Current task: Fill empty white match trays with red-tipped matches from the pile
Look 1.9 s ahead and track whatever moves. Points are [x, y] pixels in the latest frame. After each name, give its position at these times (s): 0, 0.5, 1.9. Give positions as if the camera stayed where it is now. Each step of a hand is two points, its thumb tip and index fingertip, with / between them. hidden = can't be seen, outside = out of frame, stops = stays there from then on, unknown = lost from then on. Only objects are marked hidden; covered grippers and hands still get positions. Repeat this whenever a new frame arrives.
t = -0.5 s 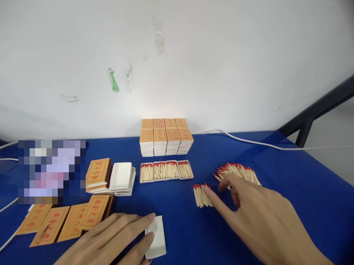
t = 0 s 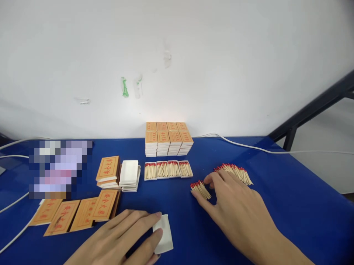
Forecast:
right hand: [198, 187]/[208, 192] [200, 188]/[201, 193] [207, 193]/[202, 199]

